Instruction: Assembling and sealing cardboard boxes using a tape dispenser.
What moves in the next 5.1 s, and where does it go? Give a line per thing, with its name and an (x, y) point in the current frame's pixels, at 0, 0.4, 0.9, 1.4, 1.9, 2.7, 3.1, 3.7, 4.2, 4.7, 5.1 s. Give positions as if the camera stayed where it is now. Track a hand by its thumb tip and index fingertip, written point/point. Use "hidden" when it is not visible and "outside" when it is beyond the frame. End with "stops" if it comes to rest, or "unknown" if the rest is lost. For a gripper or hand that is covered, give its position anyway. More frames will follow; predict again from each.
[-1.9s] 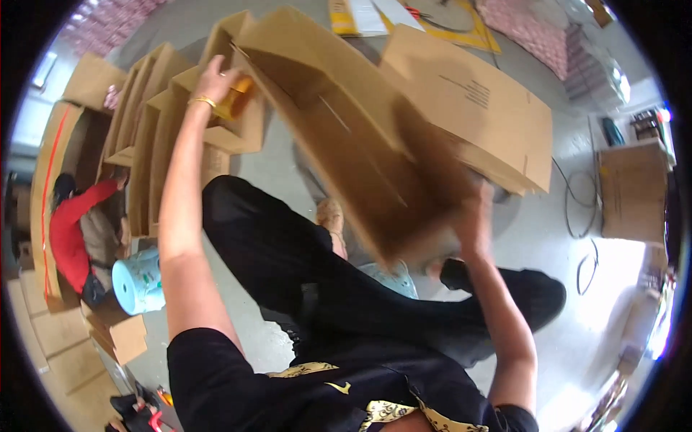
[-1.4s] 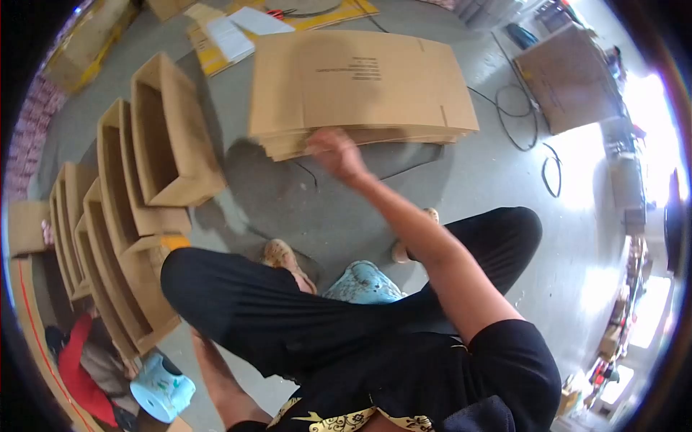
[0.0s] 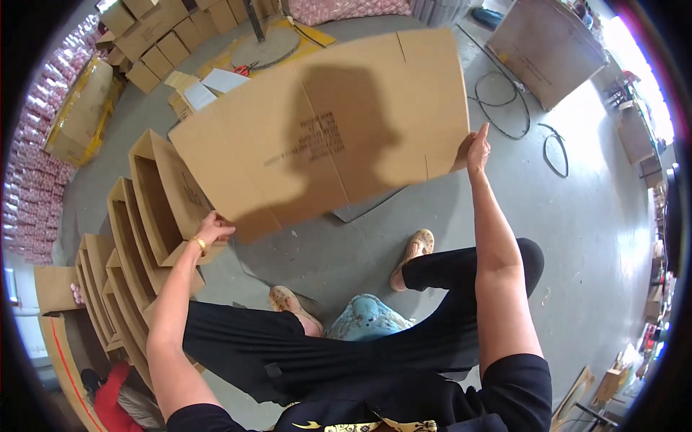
long cardboard box: (324, 135) (328, 229) (336, 241) (338, 249) (324, 227) (330, 237) (344, 245) (340, 236) (335, 236) (320, 235) (317, 235)
orange tape dispenser: hidden hidden hidden hidden hidden hidden hidden hidden hidden (233, 347) (241, 335)
left hand: (227, 226)/(221, 216) (213, 219)/(215, 208) (251, 233)/(251, 233) (257, 226)/(252, 219) (209, 205)/(205, 205) (266, 236)/(237, 214) (247, 279)/(241, 246) (260, 228)/(253, 220) (263, 224)/(257, 201) (219, 227)/(216, 211) (255, 322)/(251, 328)
right hand: (484, 122)/(468, 132) (402, 150)/(405, 132) (361, 217)/(346, 191) (385, 235)/(383, 223) (396, 253)/(407, 236) (409, 239)/(397, 227) (400, 262)/(406, 254) (376, 217)/(377, 191) (369, 207)/(357, 194) (362, 240)/(358, 204) (361, 243)/(356, 207)

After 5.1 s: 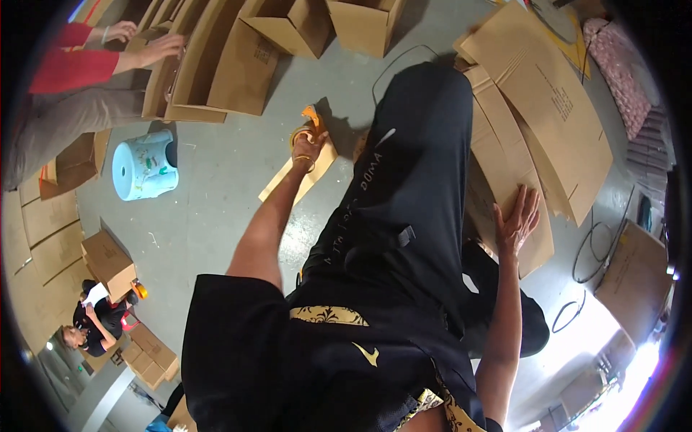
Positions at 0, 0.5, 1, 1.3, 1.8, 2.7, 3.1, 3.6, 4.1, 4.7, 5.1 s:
long cardboard box: (506, 173) (513, 188) (528, 209) (536, 221) (540, 230) (540, 230) (540, 230) (540, 230) (540, 230) (541, 214) (539, 205)
orange tape dispenser: (308, 130) (303, 75) (554, 171) (549, 185) (545, 189) (543, 195) (543, 197) (538, 191) (540, 193) (555, 191) (550, 182)
left hand: (329, 134)/(315, 133) (288, 64)/(285, 72) (549, 124)/(534, 124) (538, 139)/(526, 139) (525, 137)/(516, 136) (528, 152)/(512, 143) (530, 157)/(512, 146) (530, 150)/(511, 142) (532, 151)/(514, 142) (530, 148)/(515, 129) (519, 143)/(509, 125)
right hand: (499, 209)/(530, 193) (494, 224)/(524, 202) (495, 214)/(528, 197) (525, 215)/(537, 206) (531, 189)/(523, 178) (544, 279)/(540, 277) (553, 298)/(549, 292) (543, 278)/(540, 275) (544, 262)/(549, 272) (549, 244)/(559, 253) (548, 246)/(558, 254)

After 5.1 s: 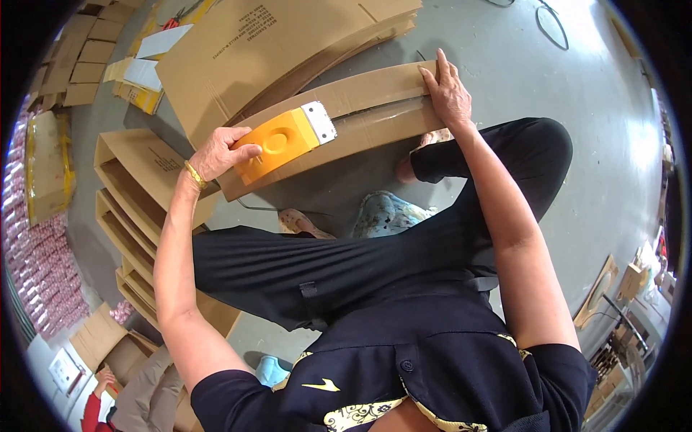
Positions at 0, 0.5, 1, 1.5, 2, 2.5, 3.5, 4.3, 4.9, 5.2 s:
long cardboard box: (335, 124) (317, 130) (311, 138) (306, 146) (349, 155) (254, 60) (253, 23) (243, 331) (216, 327) (203, 326)
orange tape dispenser: (283, 140) (162, 195) (149, 220) (203, 186) hidden hidden (150, 128) (294, 390) (277, 355) (250, 355)
left hand: (259, 150)/(248, 149) (154, 194)/(147, 203) (146, 217)/(140, 226) (213, 165)/(207, 164) (230, 204)/(230, 198) (162, 192)/(164, 177) (138, 101)/(133, 101) (276, 386)/(276, 385) (251, 344)/(251, 347) (231, 336)/(224, 341)
right hand: (425, 72)/(443, 54) (431, 71)/(447, 52) (434, 69)/(448, 50) (433, 71)/(449, 51) (478, 57)/(469, 64) (513, 3)/outside outside (221, 127)/(201, 117) (310, 96)/(295, 88) (352, 70)/(341, 62)

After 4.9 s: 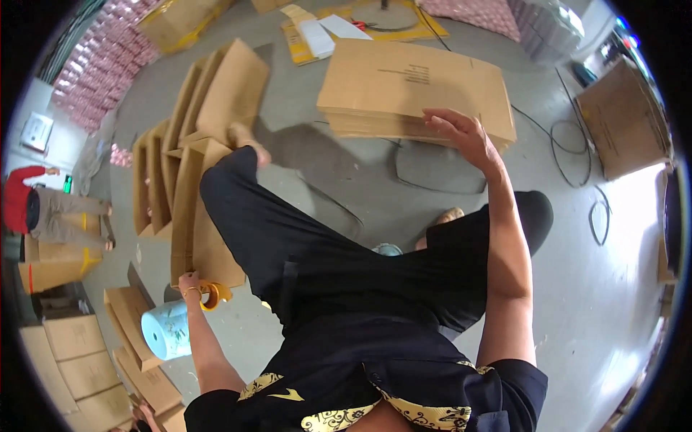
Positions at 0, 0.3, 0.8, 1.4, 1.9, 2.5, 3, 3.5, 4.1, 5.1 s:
long cardboard box: (200, 221) (199, 204) (210, 160) stops
long cardboard box: (416, 86) (416, 86) (422, 92) (413, 92) (424, 85) (404, 163) (423, 155) (423, 152) (423, 147) (421, 159)
orange tape dispenser: (213, 294) (198, 267) (238, 241) (287, 212) stops
left hand: (196, 272)/(193, 276) (191, 248)/(182, 246) (255, 214)/(253, 212) (292, 97)/(288, 100) (300, 121)/(299, 110) (294, 125)/(296, 119) (390, 131)/(389, 133) (401, 126)/(395, 125) (379, 109)/(370, 107) (365, 132)/(343, 123)
right hand: (439, 123)/(431, 117) (461, 136)/(456, 132) (493, 126)/(503, 122) (493, 117)/(507, 124) (518, 146)/(527, 143) (496, 145)/(505, 137) (476, 146)/(481, 126) (473, 146)/(481, 125) (473, 174)/(473, 170) (483, 188)/(488, 177)

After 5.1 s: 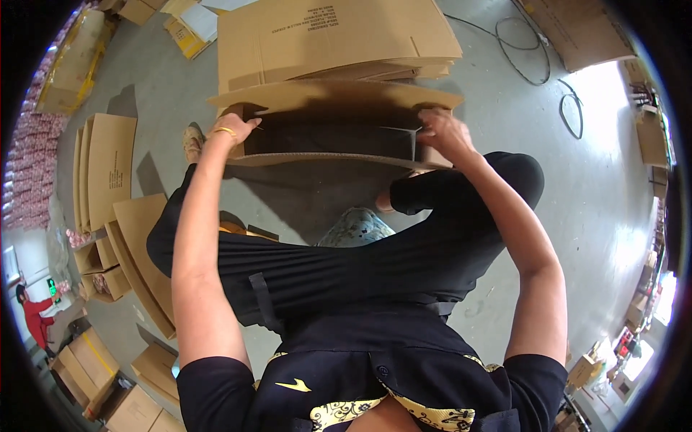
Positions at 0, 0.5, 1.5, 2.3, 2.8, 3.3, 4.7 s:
long cardboard box: (335, 124) (332, 125) (314, 118) (326, 128) (314, 156) (303, 170) (315, 146)
orange tape dispenser: (230, 227) (230, 227) (230, 227) (230, 227) (230, 227) (230, 227) (177, 244)
left hand: (261, 123)/(237, 122) (241, 146)/(230, 147) (290, 168)/(286, 142) (279, 131)/(260, 98) (235, 184)/(223, 176) (209, 243)/(214, 243) (173, 250)/(175, 247)
right hand: (421, 132)/(423, 116) (402, 164)/(405, 153) (347, 109)/(343, 74) (332, 159)/(322, 111) (328, 186)/(304, 150) (327, 179)/(303, 149) (329, 184)/(309, 149)

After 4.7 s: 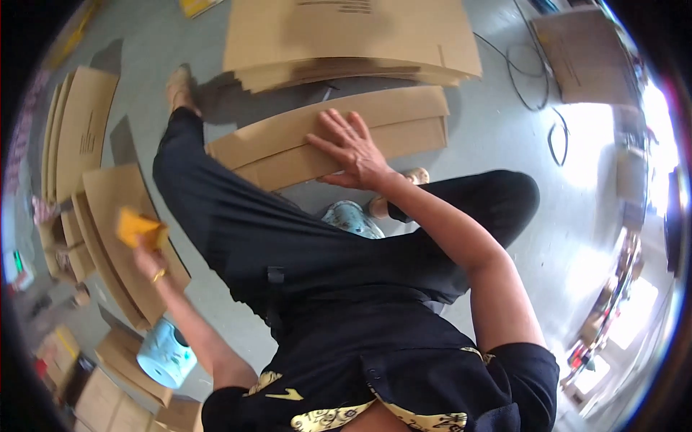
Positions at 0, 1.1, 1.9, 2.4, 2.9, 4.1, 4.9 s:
long cardboard box: (330, 138) (338, 156) (391, 159) (391, 159) (391, 159) (268, 165) (269, 178)
orange tape dispenser: (142, 229) (366, 127) (385, 119) (338, 130) (316, 134) (134, 219) (147, 225)
left hand: (138, 236)/(140, 232) (361, 102)/(351, 114) (363, 106)/(351, 115) (323, 115)/(299, 125) (341, 123)/(320, 129) (117, 227)/(114, 233) (152, 219)/(138, 223)
right hand: (326, 178)/(311, 138) (422, 121)/(430, 112) (422, 117)/(411, 111) (453, 111)/(445, 117) (436, 112)/(456, 111) (411, 94)/(427, 77) (408, 95)/(425, 76)

